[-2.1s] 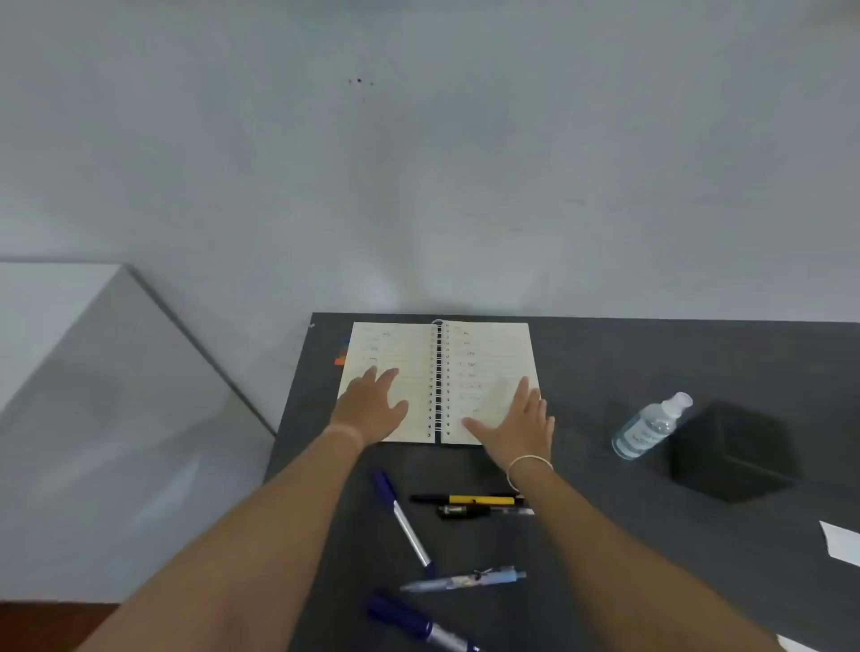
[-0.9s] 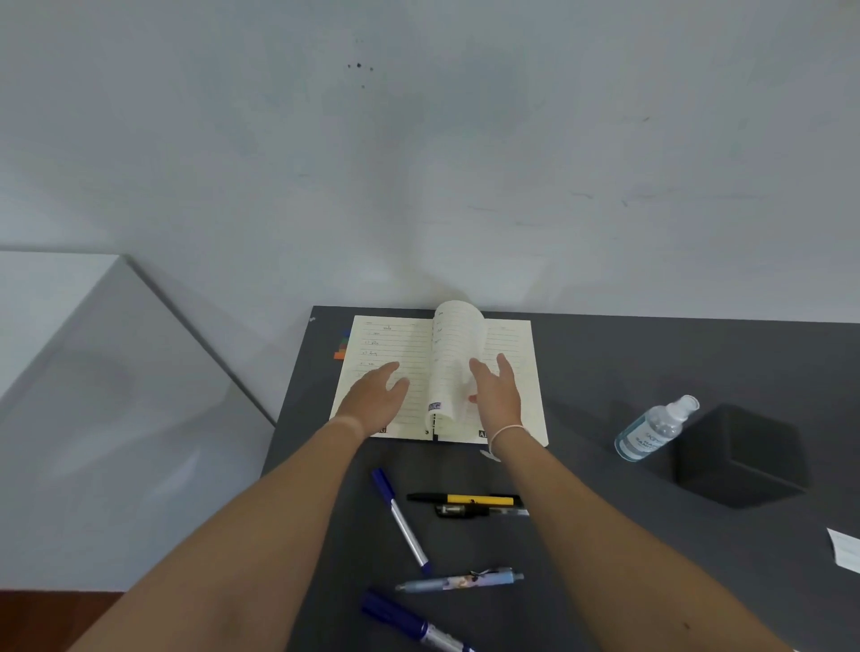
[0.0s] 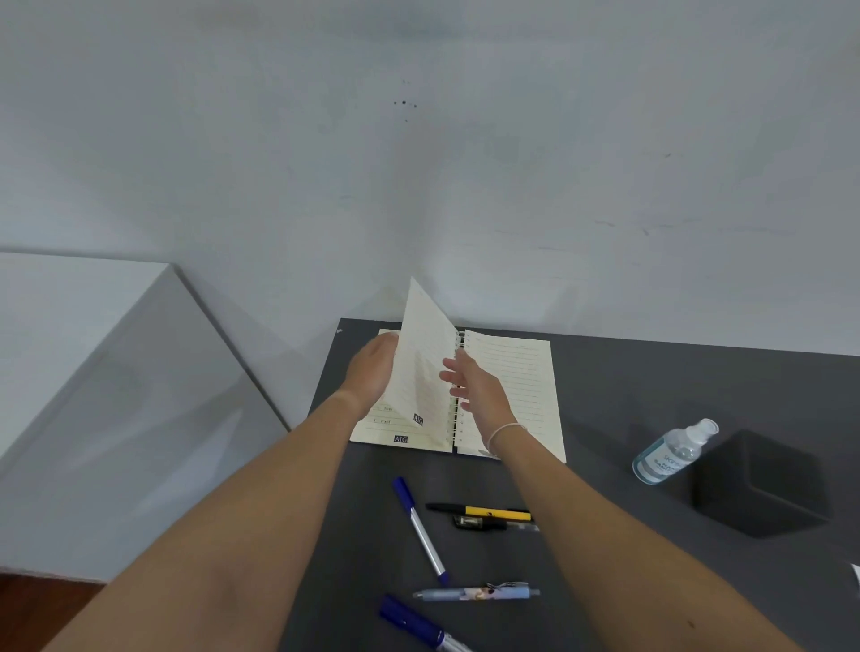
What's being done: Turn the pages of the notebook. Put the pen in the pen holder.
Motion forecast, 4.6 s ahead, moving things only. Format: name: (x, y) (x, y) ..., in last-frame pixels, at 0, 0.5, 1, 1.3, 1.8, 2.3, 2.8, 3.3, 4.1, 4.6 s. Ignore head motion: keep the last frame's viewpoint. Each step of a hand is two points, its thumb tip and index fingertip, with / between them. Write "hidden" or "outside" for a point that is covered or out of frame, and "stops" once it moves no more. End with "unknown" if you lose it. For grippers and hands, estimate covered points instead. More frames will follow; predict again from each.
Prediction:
lined notebook page: (425, 366) (416, 374) (415, 388) stops
left hand: (397, 341)/(410, 359) (383, 372)/(371, 328) (408, 414)/(408, 376) (412, 418)/(410, 385) (410, 417)/(407, 382) (409, 419)/(406, 381) (413, 437)/(412, 395) (407, 486)/(406, 443) (401, 526)/(414, 511) (389, 539)/(388, 541)
right hand: (457, 352)/(440, 362) (485, 370)/(485, 366) (496, 419)/(504, 403) (501, 419)/(508, 403) (506, 418)/(515, 401) (514, 423)/(522, 403) (524, 446)/(533, 423) (528, 500)/(538, 474) (524, 538)/(511, 520) (525, 527)/(518, 517)

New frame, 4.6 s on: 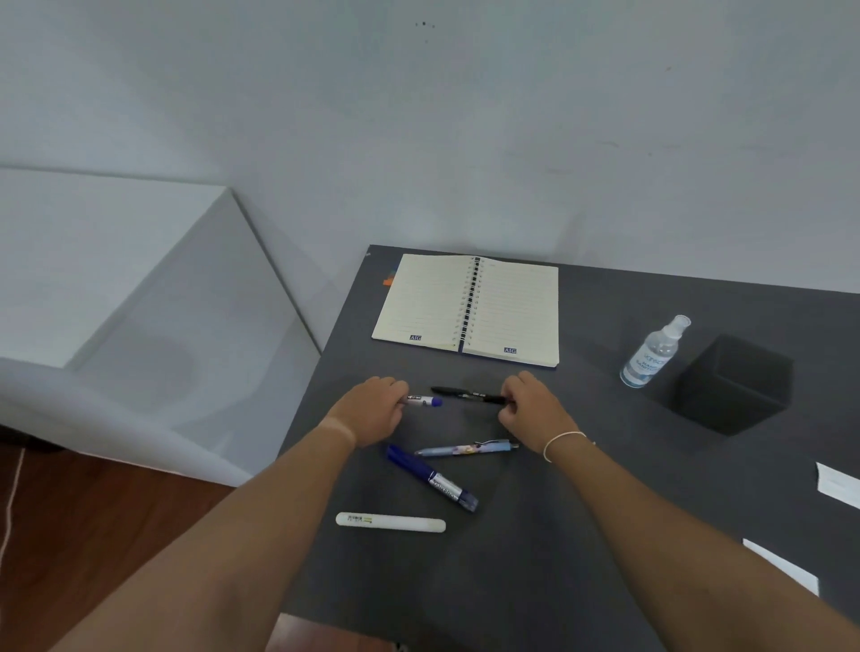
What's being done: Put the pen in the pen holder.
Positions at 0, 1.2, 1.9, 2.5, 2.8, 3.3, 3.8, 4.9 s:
bunch of blue markers: (423, 441) (402, 431) (451, 284) (723, 236) (779, 270) (748, 314) (742, 356) (729, 348)
bunch of black, yellow and light blue pens: (481, 401) (468, 429) (545, 338) outside outside (829, 351) (807, 362) (782, 376)
left hand: (396, 403)/(396, 406) (380, 439)/(380, 426) (463, 305)/(444, 317) (759, 236)/(751, 237) (823, 271)/(813, 264) (793, 329)/(778, 316) (779, 336)/(770, 322) (500, 338)/(494, 326)
right hand: (511, 404)/(507, 399) (467, 446)/(475, 431) (545, 359)/(547, 367) (850, 302)/(839, 310) (858, 315)/(845, 315) (799, 351)/(800, 346) (776, 363)/(786, 363) (559, 388)/(560, 372)

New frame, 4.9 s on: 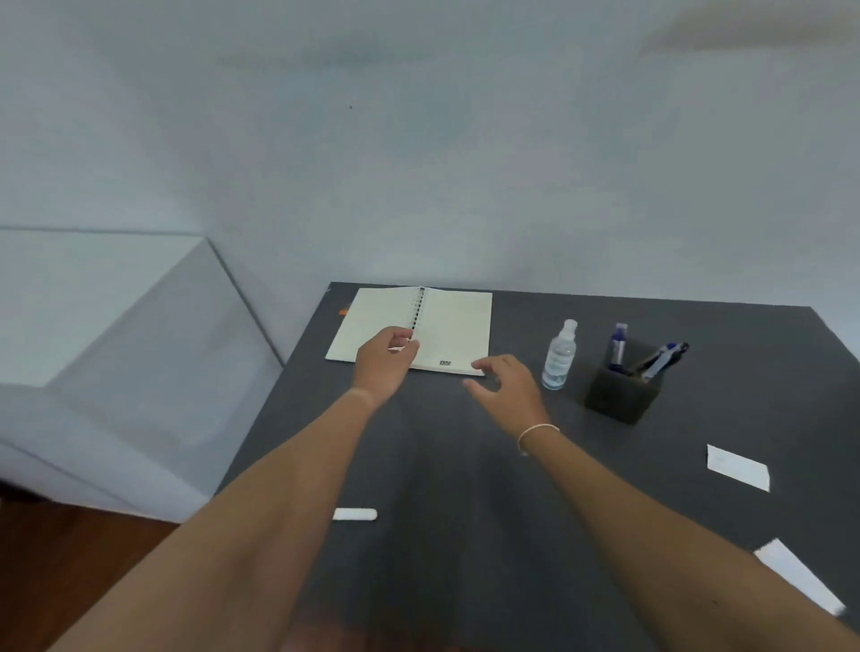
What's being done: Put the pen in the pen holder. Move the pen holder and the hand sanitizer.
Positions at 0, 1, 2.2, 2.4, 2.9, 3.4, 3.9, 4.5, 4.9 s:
bunch of blue markers: (618, 347) (618, 347) (618, 347) (618, 347) (618, 347) (618, 347) (618, 347) (644, 314) (653, 279)
bunch of black, yellow and light blue pens: (658, 362) (658, 362) (658, 362) (658, 362) (658, 362) (658, 362) (658, 362) (685, 325) (694, 282)
white marker: (349, 514) (406, 462) (675, 348) (655, 356) (638, 369) (634, 357) (634, 357) (656, 321) (667, 284)
black pen holder: (625, 384) (625, 384) (625, 384) (625, 384) (625, 384) (625, 384) (625, 386) (653, 352) (665, 312)
left hand: (414, 341)/(412, 333) (339, 423)/(343, 415) (551, 479)/(539, 449) (550, 479)/(540, 449) (550, 478)/(539, 451) (577, 433)/(565, 405) (605, 388)/(593, 360) (632, 351)/(624, 326) (650, 314)/(634, 294)
right hand: (466, 382)/(470, 370) (417, 468)/(414, 466) (693, 332)/(692, 328) (667, 345)/(666, 332) (654, 355)/(648, 349) (689, 360)/(692, 350) (649, 405)/(670, 377) (674, 365)/(686, 342) (690, 321)/(692, 298)

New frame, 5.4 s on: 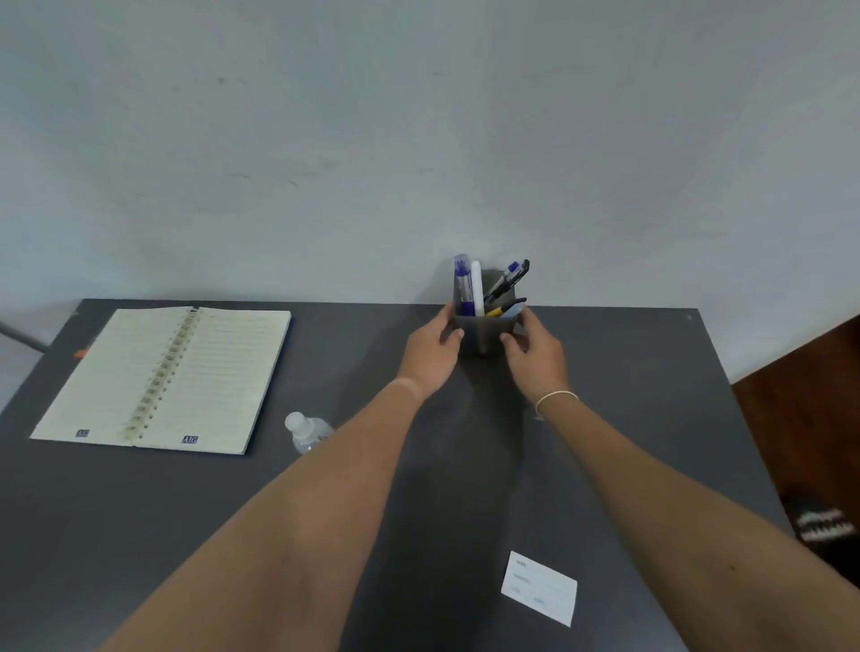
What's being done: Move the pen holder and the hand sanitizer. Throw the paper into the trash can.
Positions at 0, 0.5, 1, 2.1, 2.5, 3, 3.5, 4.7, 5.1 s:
hand sanitizer bottle: (310, 433) (310, 433) (310, 433) (317, 442) (374, 413) (543, 353) (558, 304) (537, 296) (536, 298)
left hand: (456, 332)/(453, 300) (453, 321)/(447, 292) (452, 333)/(441, 303) (268, 525)/(277, 483) (311, 495)/(316, 454) (419, 453)/(421, 414) (442, 433)/(441, 397) stops
right hand: (507, 335)/(516, 304) (502, 325)/(512, 292) (503, 346)/(519, 307) (291, 459)/(313, 426) (354, 421)/(373, 400) (538, 344)/(560, 320) (555, 296)/(572, 275) (536, 293)/(543, 268) (545, 309)/(564, 275)

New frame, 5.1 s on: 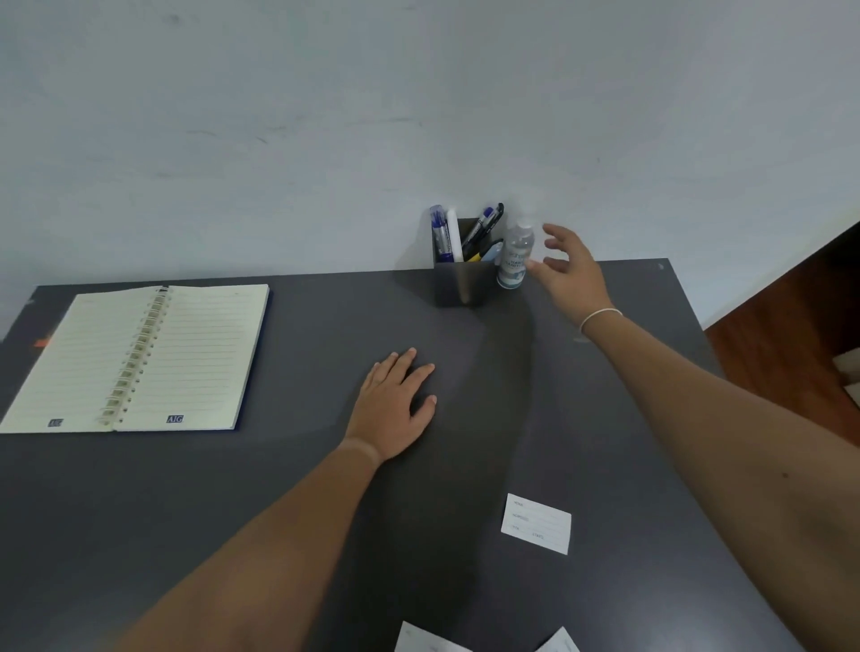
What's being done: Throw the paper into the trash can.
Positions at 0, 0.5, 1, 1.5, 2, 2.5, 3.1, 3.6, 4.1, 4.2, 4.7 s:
white paper slip: (536, 523) (536, 523) (536, 524) (564, 540) (561, 574) (520, 605) (480, 589) (453, 578) (459, 566) (460, 568) (511, 606)
white paper slip: (427, 641) (427, 641) (427, 641) (417, 628) (420, 632) (420, 625) (424, 576) (448, 565) (458, 551) (460, 554) (509, 590)
left hand: (433, 394)/(429, 362) (422, 498)/(421, 461) (445, 640)/(432, 554) outside/(413, 602) outside/(411, 624) outside (394, 598)/(427, 551) (413, 578)/(428, 516) (426, 575)/(438, 552) (428, 580)/(441, 551) (480, 609)/(495, 589)
right hand: (527, 261)/(543, 227) (515, 456)/(523, 410) (529, 552)/(533, 497) (570, 566)/(571, 535) (575, 599)/(570, 577) (527, 624)/(523, 612) (507, 593)/(495, 565) (488, 579)/(489, 576) (519, 588)/(532, 548) (542, 625)/(562, 578) outside

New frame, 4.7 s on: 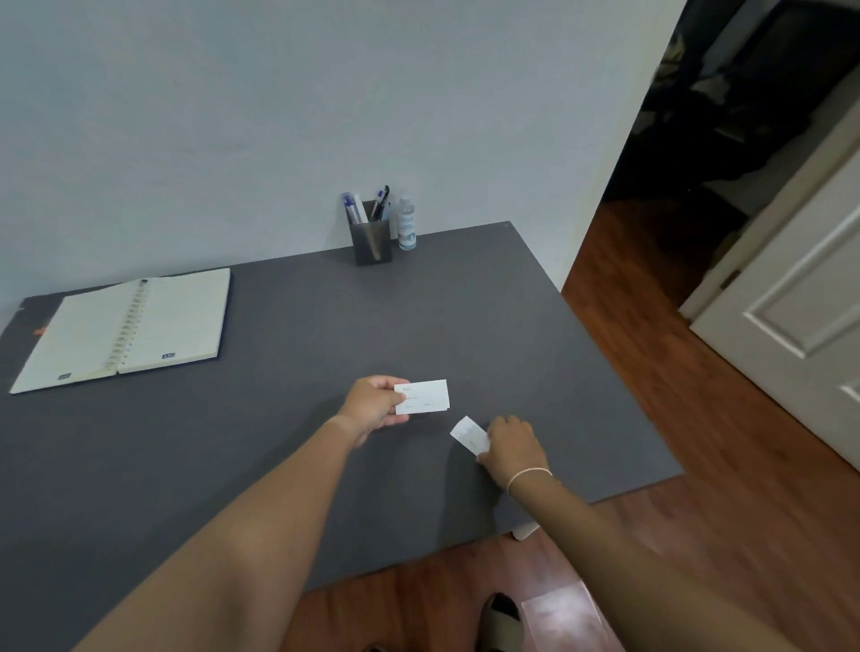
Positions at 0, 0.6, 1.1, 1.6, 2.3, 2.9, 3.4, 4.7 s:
white paper slip: (422, 397) (417, 393) (418, 382) (434, 377) (448, 375) (522, 331) (592, 292) (545, 339)
white paper slip: (422, 397) (417, 393) (418, 382) (433, 377) (447, 375) (523, 330) (594, 291) (545, 339)
white paper slip: (472, 437) (468, 387) (445, 379) (447, 379) (448, 375) (522, 331) (592, 292) (545, 339)
left hand: (402, 398)/(410, 387) (398, 395)/(406, 385) (402, 380)/(412, 371) (416, 376)/(428, 366) (426, 374)/(440, 359) (502, 332)/(515, 319) (557, 290)/(559, 277) (558, 309)/(547, 291)
right hand: (484, 447)/(495, 429) (475, 409)/(491, 396) (452, 393)/(456, 384) (478, 382)/(461, 370) (472, 377)/(471, 355) (536, 327)/(535, 320) (608, 291)/(602, 286) (549, 335)/(549, 330)

